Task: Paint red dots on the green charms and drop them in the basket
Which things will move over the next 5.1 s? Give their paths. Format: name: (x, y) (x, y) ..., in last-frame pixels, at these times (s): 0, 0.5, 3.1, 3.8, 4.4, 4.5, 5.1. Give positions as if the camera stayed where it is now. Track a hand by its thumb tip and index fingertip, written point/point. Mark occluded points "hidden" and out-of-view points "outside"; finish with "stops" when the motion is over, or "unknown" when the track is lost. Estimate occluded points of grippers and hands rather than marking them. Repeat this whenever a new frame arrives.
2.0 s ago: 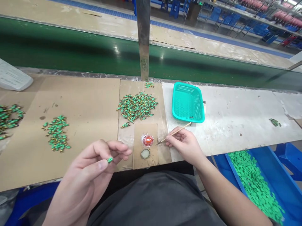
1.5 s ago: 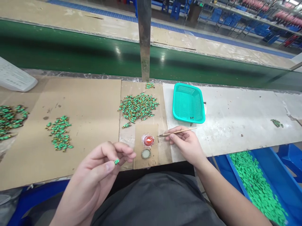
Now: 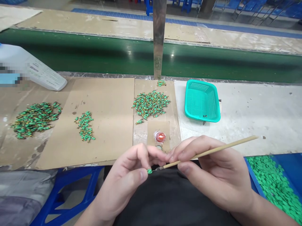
thin wooden paintbrush: (206, 153) (211, 158) (215, 103) (205, 147) (209, 166) (208, 165) (200, 169)
small green charm: (150, 171) (152, 172) (143, 158) (162, 160) (169, 165) stops
left hand: (152, 170)/(150, 174) (156, 168)/(151, 175) (140, 154)/(137, 161) (164, 157)/(160, 164) (172, 161)/(165, 172) (171, 161)/(164, 172) (173, 159)/(165, 171)
right hand: (177, 167)/(179, 166) (177, 167)/(178, 170) (204, 109)/(205, 111) (177, 155)/(187, 151) (180, 167)/(189, 181) (180, 168)/(187, 184) (181, 171)/(181, 188)

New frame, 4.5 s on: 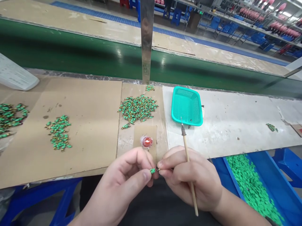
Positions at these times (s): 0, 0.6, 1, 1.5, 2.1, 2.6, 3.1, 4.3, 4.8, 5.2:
thin wooden paintbrush: (189, 168) (182, 172) (185, 167) (178, 165) (174, 169) (174, 168) (184, 154) (179, 133) (171, 131) (178, 134)
small green charm: hidden hidden hidden hidden hidden hidden hidden hidden (118, 151) (133, 156)
left hand: (155, 167)/(149, 179) (157, 164)/(149, 178) (155, 165)/(147, 180) (154, 166)/(150, 180) (152, 165)/(149, 181) (154, 167)/(150, 180) (139, 135)/(141, 139) unknown
right hand: (164, 173)/(170, 188) (164, 177)/(164, 194) (161, 173)/(161, 179) (158, 170)/(157, 177) (159, 171)/(155, 180) (158, 171)/(156, 181) (169, 148)/(163, 150) (169, 135)/(167, 137) (158, 134)/(160, 137) (167, 135)/(169, 138)

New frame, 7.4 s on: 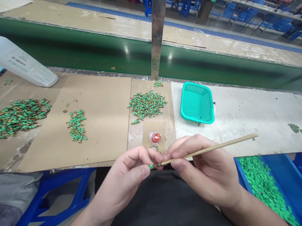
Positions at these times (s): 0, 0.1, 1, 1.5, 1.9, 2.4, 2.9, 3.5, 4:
thin wooden paintbrush: (207, 150) (205, 147) (193, 128) (197, 145) (196, 146) (198, 148) (198, 148) (200, 148) (208, 154)
small green charm: (151, 166) (150, 166) (140, 155) (147, 166) (147, 165) (147, 167) (147, 168) (147, 168) (150, 166)
left hand: (153, 165)/(151, 171) (152, 165)/(150, 170) (142, 155)/(139, 162) (150, 163)/(149, 167) (150, 163)/(149, 168) (149, 165)/(148, 170) (149, 166)/(148, 171) (150, 165)/(149, 169) (151, 163)/(148, 171)
right hand: (170, 163)/(173, 164) (174, 159)/(177, 160) (175, 132)/(177, 135) (173, 155)/(174, 156) (170, 158)/(172, 158) (169, 160)/(171, 161) (170, 161)/(173, 162) (169, 163)/(173, 163) (167, 165)/(172, 166)

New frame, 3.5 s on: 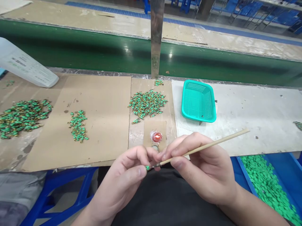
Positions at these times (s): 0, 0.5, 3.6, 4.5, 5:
thin wooden paintbrush: (201, 148) (209, 154) (208, 103) (228, 126) (213, 161)
small green charm: (148, 168) (150, 166) hidden hidden (165, 161)
right hand: (170, 163)/(173, 164) (167, 166)/(172, 167) (200, 107)/(197, 108) (200, 124)/(200, 120) (176, 159)/(176, 158)

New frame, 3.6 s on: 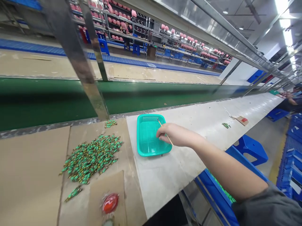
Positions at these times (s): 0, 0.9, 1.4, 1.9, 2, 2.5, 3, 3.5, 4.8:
thin wooden paintbrush: (165, 132) (176, 164) outside outside outside outside outside outside outside
right hand: (160, 138)/(158, 140) (153, 171)/(150, 170) outside outside outside outside outside outside outside

